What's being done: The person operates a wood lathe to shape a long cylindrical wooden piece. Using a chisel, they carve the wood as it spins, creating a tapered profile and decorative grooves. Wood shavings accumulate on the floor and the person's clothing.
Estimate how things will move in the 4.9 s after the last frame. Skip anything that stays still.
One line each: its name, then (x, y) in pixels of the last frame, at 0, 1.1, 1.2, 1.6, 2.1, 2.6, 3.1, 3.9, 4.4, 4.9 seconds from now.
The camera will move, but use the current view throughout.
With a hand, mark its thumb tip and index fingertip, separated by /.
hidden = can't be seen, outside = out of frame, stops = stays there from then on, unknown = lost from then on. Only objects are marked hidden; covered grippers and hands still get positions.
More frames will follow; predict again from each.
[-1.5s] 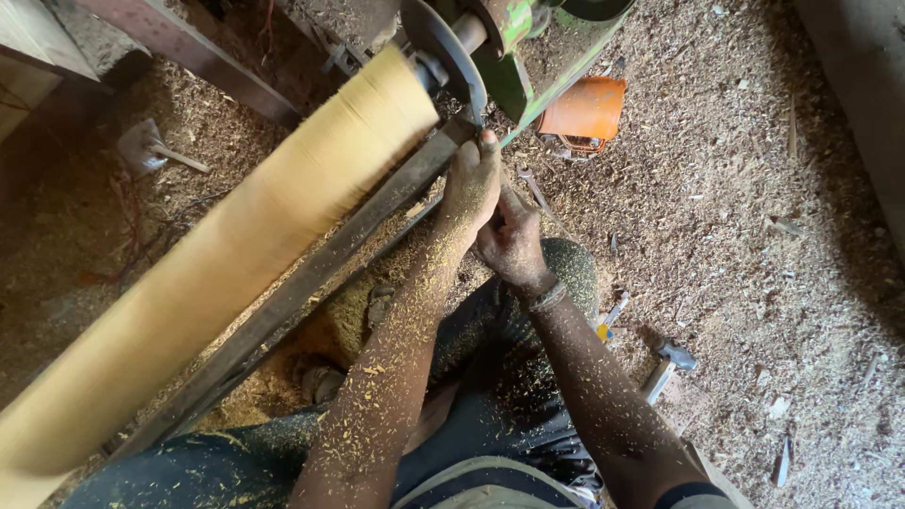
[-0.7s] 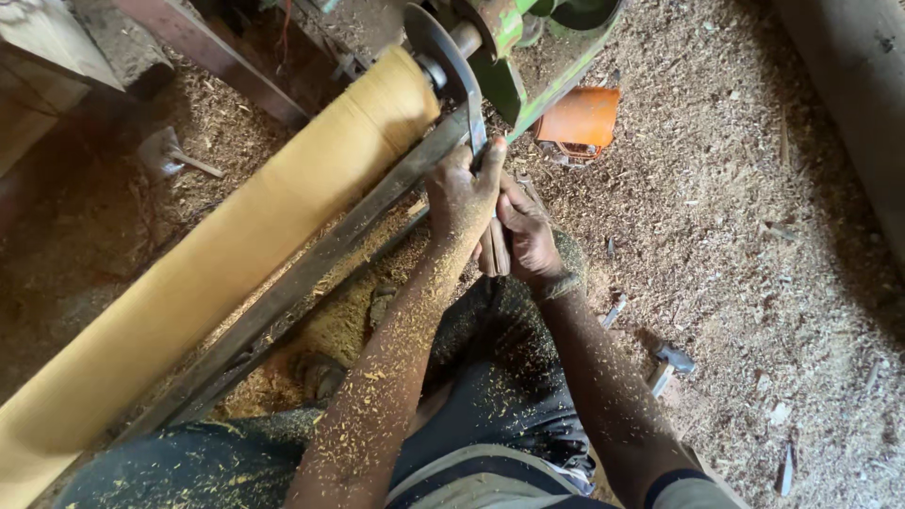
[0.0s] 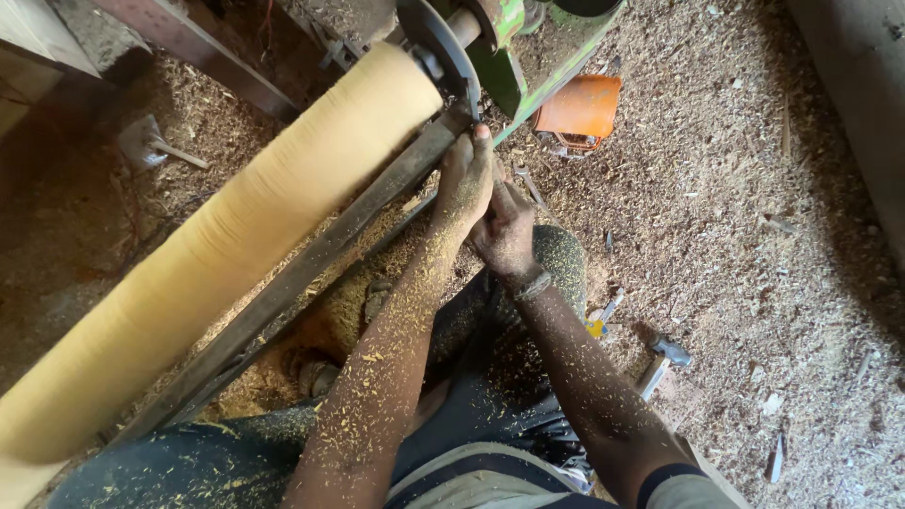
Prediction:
wood-handled turning chisel: (484, 181) (486, 183) (487, 177) (486, 173) (484, 175) (487, 174) (490, 172) (492, 164) (489, 189) (450, 335)
left hand: (482, 129)/(494, 155) (476, 123)/(489, 153) (480, 127)/(489, 156) (483, 119)/(488, 156) (477, 120)/(489, 154) (481, 122)/(482, 153) (484, 123)/(483, 155) (485, 118)/(485, 148) (478, 161)/(495, 170) (375, 358)/(411, 319)
right hand: (475, 198)/(485, 162) (478, 196)/(489, 148) (479, 196)/(493, 149) (470, 200)/(488, 150) (470, 196)/(481, 142) (482, 193)/(495, 142) (489, 186)/(494, 137) (492, 183)/(490, 141) (496, 208)/(501, 163) (464, 337)/(450, 293)

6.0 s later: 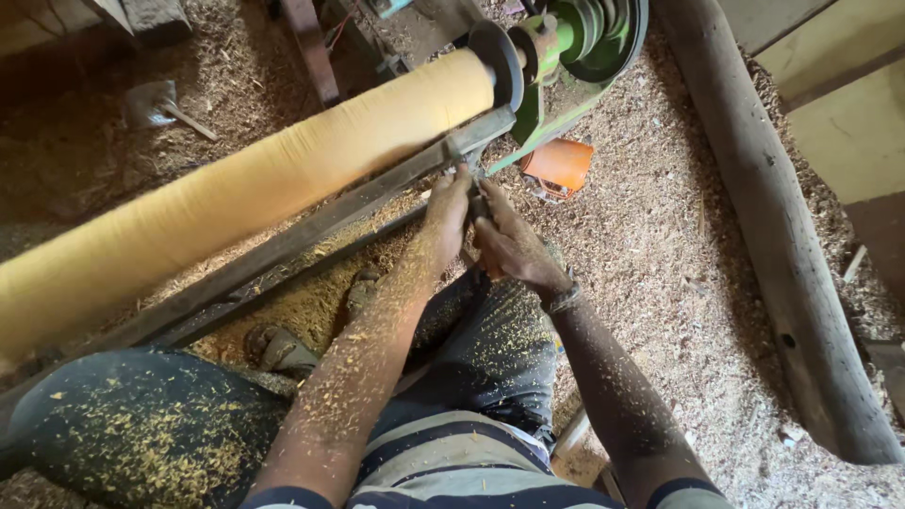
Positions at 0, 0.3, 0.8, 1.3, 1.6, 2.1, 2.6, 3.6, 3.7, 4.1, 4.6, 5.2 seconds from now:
wood-handled turning chisel: (478, 205) (480, 198) (485, 199) (490, 195) (493, 196) (495, 196) (498, 194) (502, 193) (502, 192) (499, 189) (494, 202) (454, 226)
left hand: (460, 168)/(479, 186) (465, 152)/(472, 159) (471, 157)/(479, 169) (476, 150)/(484, 164) (480, 148)/(488, 162) (487, 149)/(474, 145) (490, 142)/(486, 148) (499, 140)/(503, 155) (499, 141)/(503, 157) (498, 137)/(496, 152) (509, 145)/(497, 150) (437, 179)/(456, 184)
right hand: (483, 225)/(479, 187) (487, 205)/(482, 170) (487, 201)/(479, 167) (493, 198)/(486, 168) (491, 198)/(488, 164) (491, 200)/(490, 168) (497, 202)/(496, 173) (497, 197)/(500, 163) (498, 197)/(499, 164) (496, 201)/(499, 171) (494, 205)/(503, 178) (455, 230)/(457, 192)

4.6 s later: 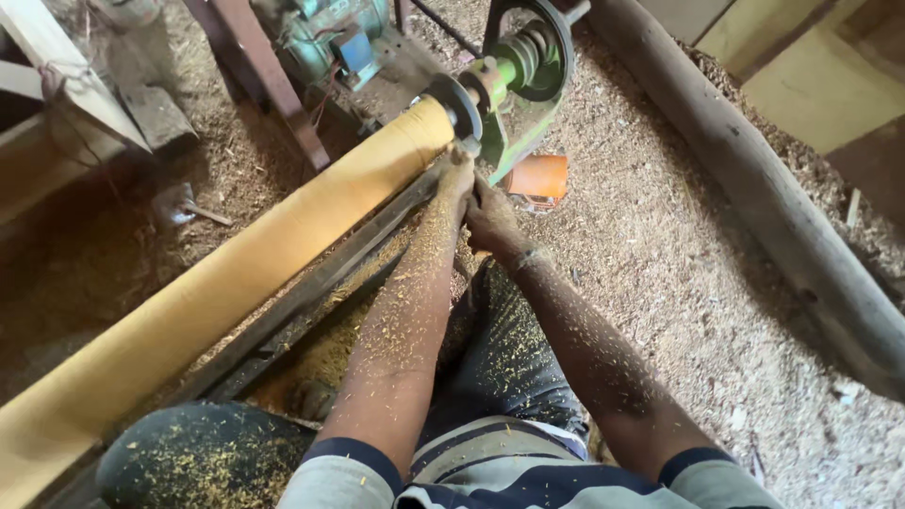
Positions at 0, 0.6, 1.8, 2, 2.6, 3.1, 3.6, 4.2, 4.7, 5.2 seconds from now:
wood-handled turning chisel: (470, 198) (435, 216) (437, 210) (438, 213) (441, 209) (444, 207) (448, 203) (452, 196) stops
left hand: (474, 151)/(465, 159) (413, 181)/(430, 184) (418, 167)/(435, 185) (427, 170)/(426, 175) (429, 172)/(429, 179) (430, 165)/(444, 193) (433, 161)/(445, 184) (439, 151)/(452, 180) (435, 147)/(454, 165) (431, 147)/(452, 162)
right hand: (465, 190)/(468, 168) (434, 214)/(430, 185) (441, 194)/(440, 170) (441, 193)/(439, 172) (442, 193)/(444, 171) (449, 196)/(447, 168) (449, 192)/(450, 165) (450, 182)/(450, 158) (455, 174)/(451, 155) (460, 177)/(460, 157)

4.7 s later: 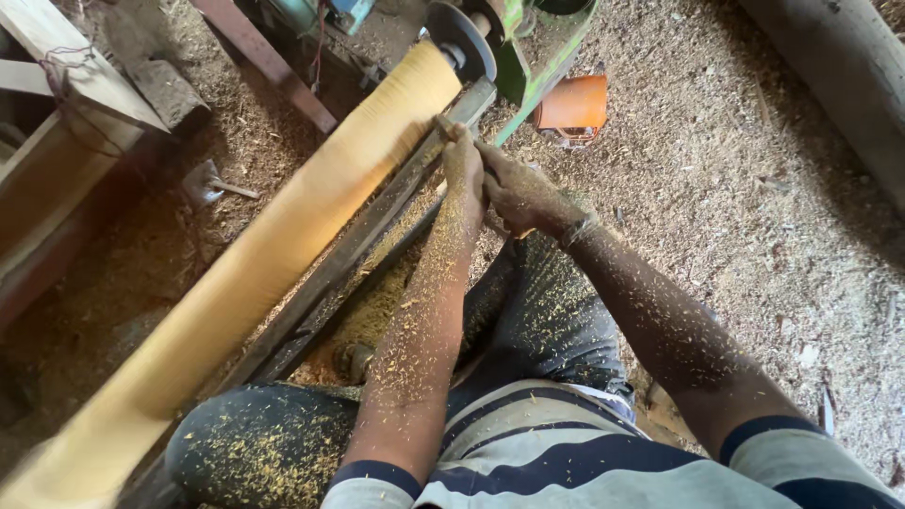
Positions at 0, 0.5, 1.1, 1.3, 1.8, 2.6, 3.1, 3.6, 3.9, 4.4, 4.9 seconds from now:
wood-handled turning chisel: (479, 175) (479, 176) (482, 175) (487, 177) (492, 170) (495, 162) (493, 161) (484, 170) (488, 166) (483, 170) (479, 166)
left hand: (455, 128)/(480, 142) (451, 129)/(477, 140) (458, 134)/(478, 144) (458, 132)/(477, 142) (466, 116)/(484, 126) (461, 123)/(474, 126) (457, 125)/(476, 127) (444, 130)/(442, 129) (451, 128)/(473, 127) (450, 119)/(468, 126) (442, 130)/(464, 130)
right hand: (475, 167)/(471, 141) (483, 169)/(481, 141) (487, 172)/(486, 142) (492, 172)/(489, 145) (487, 170)/(484, 141) (483, 168)/(471, 143) (480, 171)/(467, 147) (477, 175)/(465, 146) (478, 172)/(465, 145) (456, 168)/(441, 139) (472, 173)/(456, 146)

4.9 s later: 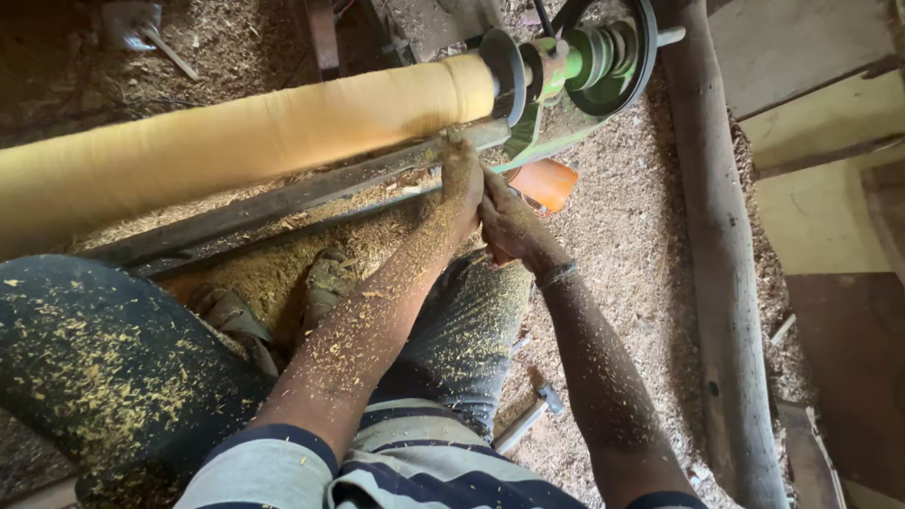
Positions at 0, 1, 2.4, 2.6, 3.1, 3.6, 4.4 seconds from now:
right hand: (479, 196)/(476, 165) (468, 187)/(472, 160) (473, 191)/(467, 166) (470, 185)/(471, 153) (475, 192)/(472, 164) (479, 200)/(477, 173) (467, 180)/(471, 148)

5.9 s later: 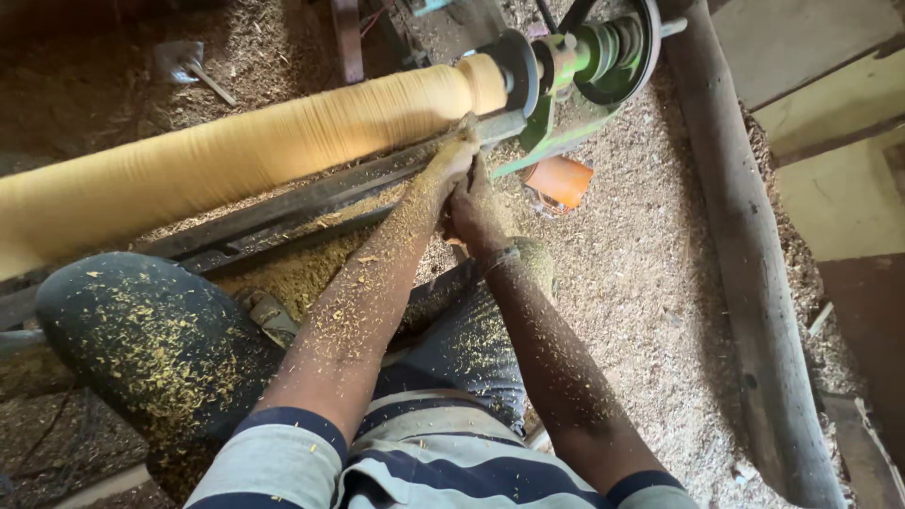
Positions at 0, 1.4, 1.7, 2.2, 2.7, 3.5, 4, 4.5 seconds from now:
right hand: (463, 174)/(481, 155) (473, 182)/(471, 151) (470, 181)/(469, 150) (470, 182)/(468, 155) (474, 187)/(475, 165) (467, 176)/(463, 143) (467, 173)/(466, 145) (466, 174)/(472, 149)

